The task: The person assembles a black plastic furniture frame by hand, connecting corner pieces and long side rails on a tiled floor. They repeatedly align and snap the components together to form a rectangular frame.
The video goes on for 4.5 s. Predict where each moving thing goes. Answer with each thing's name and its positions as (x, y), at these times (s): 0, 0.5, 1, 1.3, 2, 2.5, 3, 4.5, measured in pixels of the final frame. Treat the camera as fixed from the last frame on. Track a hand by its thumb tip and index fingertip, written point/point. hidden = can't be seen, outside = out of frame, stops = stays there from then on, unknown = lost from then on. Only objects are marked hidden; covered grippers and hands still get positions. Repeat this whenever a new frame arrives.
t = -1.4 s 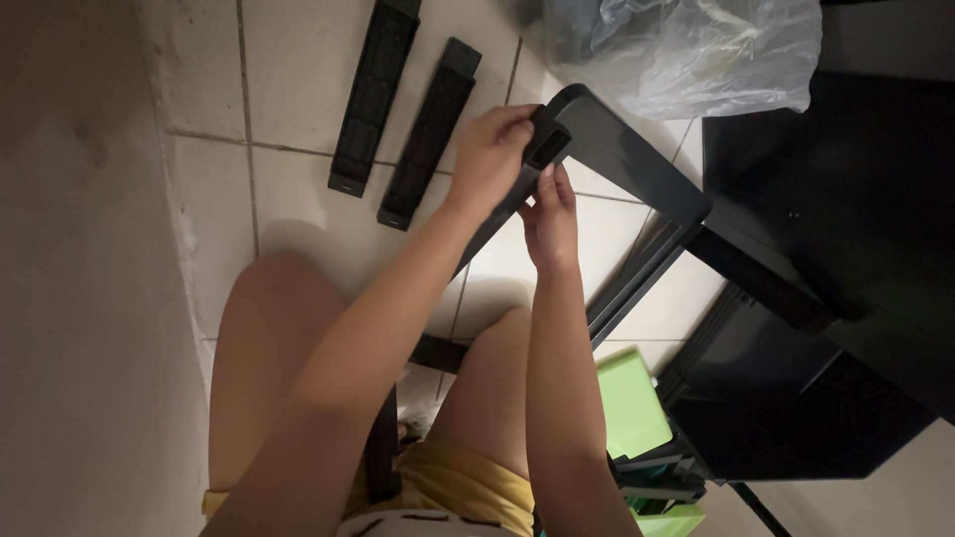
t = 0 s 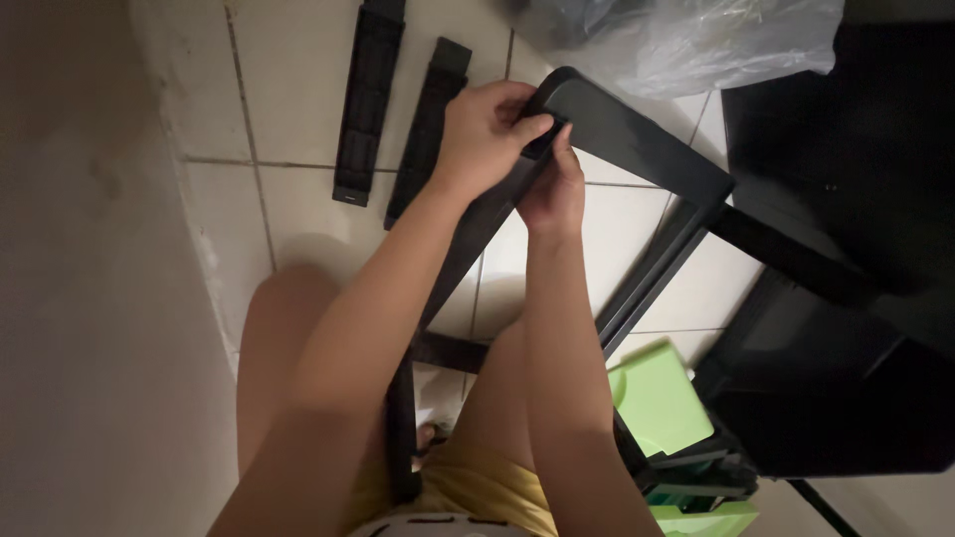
black plastic rectangular frame: (639, 142) (638, 132) (634, 134) (639, 133) (651, 190) (662, 215) (610, 158) (621, 122)
black ribbed plastic post: (425, 127) (425, 127) (425, 127) (425, 127) (425, 127) (425, 127) (425, 127) (411, 83)
left hand: (545, 123)/(536, 96) (534, 120)/(529, 102) (532, 135)/(520, 105) (520, 112)/(533, 107) (385, 293)/(393, 275) (389, 296)/(391, 291) (529, 114)/(511, 99) (410, 155)/(380, 87)
right hand: (572, 127)/(533, 108) (568, 123)/(531, 111) (580, 119)/(534, 109) (588, 121)/(538, 105) (594, 123)/(557, 108) (611, 151)/(566, 116) (571, 112)/(520, 101) (479, 118)/(509, 86)

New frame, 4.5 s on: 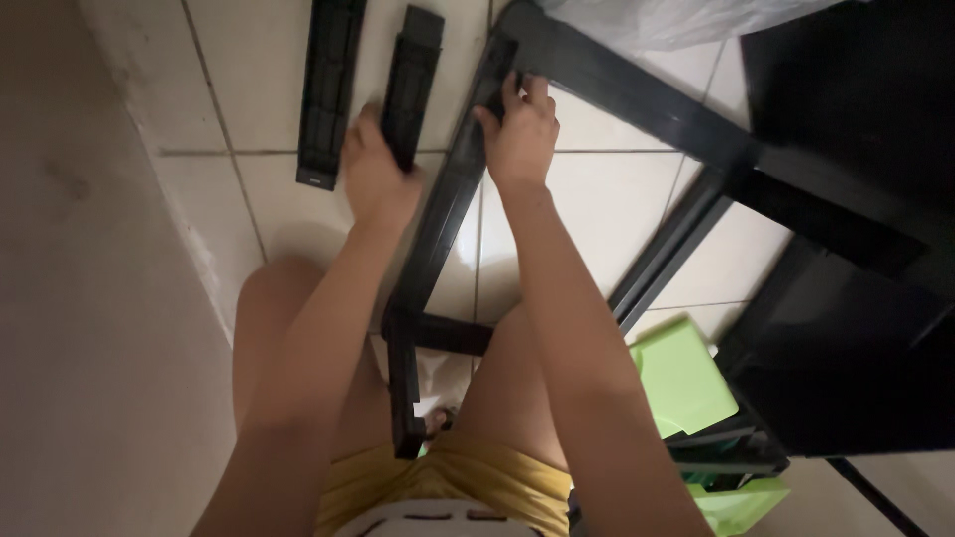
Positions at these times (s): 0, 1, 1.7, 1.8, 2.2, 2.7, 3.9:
black plastic rectangular frame: (630, 92) (659, 110) (659, 110) (659, 110) (659, 110) (659, 110) (690, 151)
black ribbed plastic post: (407, 92) (407, 143) (417, 151) (408, 148) (438, 76) outside (603, 86)
left hand: (412, 165)/(371, 99) (390, 137)/(415, 114) (426, 236)/(363, 108) (433, 229)/(339, 108) (433, 58)/(438, 52) outside (654, 115)/(658, 71)
right hand: (479, 116)/(506, 78) (478, 167)/(494, 117) (470, 118)/(464, 108) (470, 116)/(462, 108) (495, 103)/(461, 101) (494, 139)/(503, 117) (593, 93)/(568, 59)

